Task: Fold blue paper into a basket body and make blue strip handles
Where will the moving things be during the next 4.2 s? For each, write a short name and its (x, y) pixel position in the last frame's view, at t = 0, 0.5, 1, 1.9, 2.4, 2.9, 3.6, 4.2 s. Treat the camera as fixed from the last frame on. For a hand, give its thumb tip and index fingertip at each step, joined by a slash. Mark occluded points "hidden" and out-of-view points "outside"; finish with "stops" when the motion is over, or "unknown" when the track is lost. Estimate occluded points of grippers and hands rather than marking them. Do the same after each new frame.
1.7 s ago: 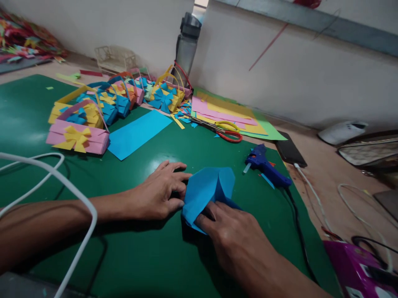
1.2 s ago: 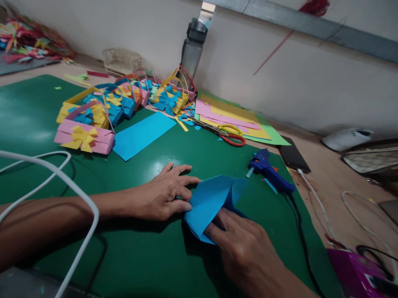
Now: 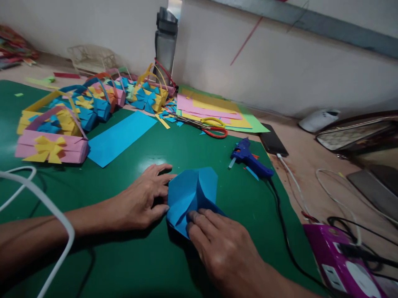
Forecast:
folded blue paper basket body: (192, 199) (191, 197) (192, 190) (190, 188) (191, 187) stops
left hand: (167, 205)/(161, 211) (166, 206)/(164, 212) (164, 204)/(166, 211) (164, 197)/(166, 205) (166, 205)/(171, 204) (165, 203)/(173, 204) (164, 202)/(172, 200) (164, 198)/(172, 202)
right hand: (196, 229)/(186, 232) (193, 220)/(183, 225) (198, 215)/(186, 218) (202, 213)/(193, 218) (200, 213)/(193, 218) (199, 211)/(191, 217) (199, 214)/(183, 217) (196, 212)/(185, 215)

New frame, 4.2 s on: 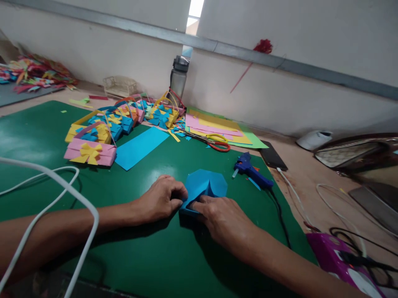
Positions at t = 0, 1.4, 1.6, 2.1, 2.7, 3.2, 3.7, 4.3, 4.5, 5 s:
folded blue paper basket body: (203, 191) (204, 187) (200, 192) (197, 195) (206, 205) (210, 205) (203, 207) (203, 211) (203, 213) (209, 216)
left hand: (176, 201)/(184, 204) (200, 208)/(197, 211) (192, 205)/(192, 212) (193, 211)/(184, 221) (204, 219)/(199, 231) (221, 237)/(223, 226) (194, 195)/(189, 197) (195, 203)/(188, 208) (197, 204)/(189, 208) (206, 211)/(197, 211)
right hand: (205, 214)/(194, 217) (218, 211)/(208, 193) (241, 205)/(237, 187) (218, 216)/(213, 210) (220, 222)/(212, 195) (221, 223)/(212, 197) (221, 218)/(212, 193) (222, 210)/(220, 219) (222, 211)/(226, 225) (220, 214)/(236, 223)

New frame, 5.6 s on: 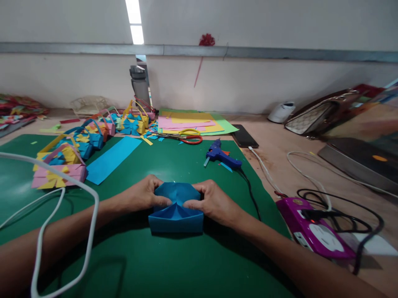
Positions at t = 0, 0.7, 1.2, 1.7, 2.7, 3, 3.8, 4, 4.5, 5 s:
folded blue paper basket body: (176, 208) (177, 209) (175, 207) (173, 199) (178, 203) (179, 204) (173, 197) stops
left hand: (173, 204)/(162, 205) (179, 202)/(166, 203) (177, 199)/(165, 200) (174, 191)/(162, 194) (168, 197)/(176, 200) (167, 202)/(180, 201) (166, 188)/(156, 199) (166, 187)/(157, 196) (170, 193)/(159, 204) (172, 189)/(160, 198)
right hand: (184, 205)/(194, 207) (184, 207)/(195, 206) (183, 201)/(185, 196) (184, 207)/(183, 188) (189, 204)/(191, 192) (193, 203)/(192, 183) (192, 201)/(196, 188) (195, 198)/(198, 191) (190, 205)/(195, 206) (190, 200)/(192, 200)

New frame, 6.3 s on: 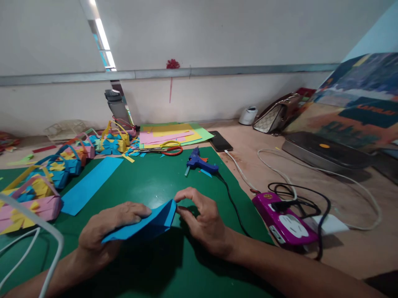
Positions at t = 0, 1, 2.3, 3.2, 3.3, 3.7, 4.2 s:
folded blue paper basket body: (147, 225) (146, 216) (155, 223) (154, 224) (154, 224) (158, 221) (167, 207)
left hand: (135, 225)/(140, 221) (140, 208)/(130, 221) (157, 215)/(154, 222) (158, 219)/(150, 225) (158, 219)/(150, 226) (161, 218)/(152, 226) (162, 217)/(163, 197)
right hand: (179, 205)/(176, 203) (162, 235)/(165, 214) (172, 210)/(179, 213) (172, 212)/(180, 217) (172, 213)/(181, 218) (164, 226)/(167, 208) (170, 208)/(171, 205)

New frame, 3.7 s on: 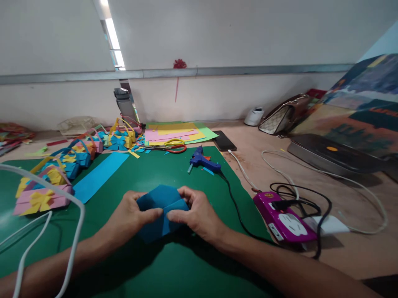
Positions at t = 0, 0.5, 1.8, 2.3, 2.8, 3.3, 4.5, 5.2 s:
folded blue paper basket body: (162, 212) (170, 199) (171, 188) stops
left hand: (165, 209)/(156, 216) (166, 208)/(166, 190) (154, 221)/(148, 199) (150, 210)/(151, 194) (151, 207)/(156, 199) (150, 204)/(155, 202) (150, 203)/(151, 209) (153, 203)/(157, 204)
right hand: (167, 216)/(170, 200) (173, 200)/(174, 198) (176, 192)/(174, 182) (176, 193)/(174, 183) (175, 195)/(173, 183) (175, 197)/(175, 185) (176, 197)/(184, 198) (175, 195)/(178, 192)

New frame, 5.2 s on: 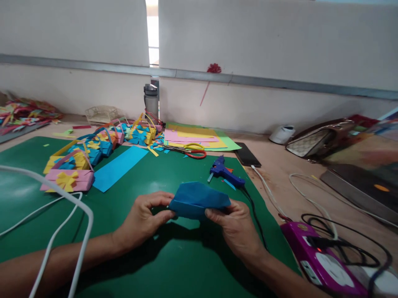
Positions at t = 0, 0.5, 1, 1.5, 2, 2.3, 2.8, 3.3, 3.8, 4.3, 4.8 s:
folded blue paper basket body: (198, 201) (203, 211) (205, 214) (206, 220) (200, 222) (201, 220) (199, 203) (196, 201) (195, 204) (189, 209) (181, 204)
left hand: (176, 210)/(179, 212) (173, 220)/(167, 209) (172, 223)/(177, 213) (176, 220)/(174, 238) (170, 222)/(164, 237) (166, 224)/(166, 237) (177, 221)/(179, 220) (173, 212)/(174, 220) (175, 209)/(174, 211) (180, 211)/(177, 214) (176, 204)/(174, 206)
right hand: (201, 208)/(203, 204) (210, 211)/(218, 215) (212, 216)/(218, 217) (212, 214)/(213, 217) (205, 218)/(208, 221) (204, 218)/(209, 217) (201, 207)/(203, 200) (200, 207)/(196, 194) (198, 206)/(197, 200) (194, 212)/(196, 212) (196, 215)/(202, 206)

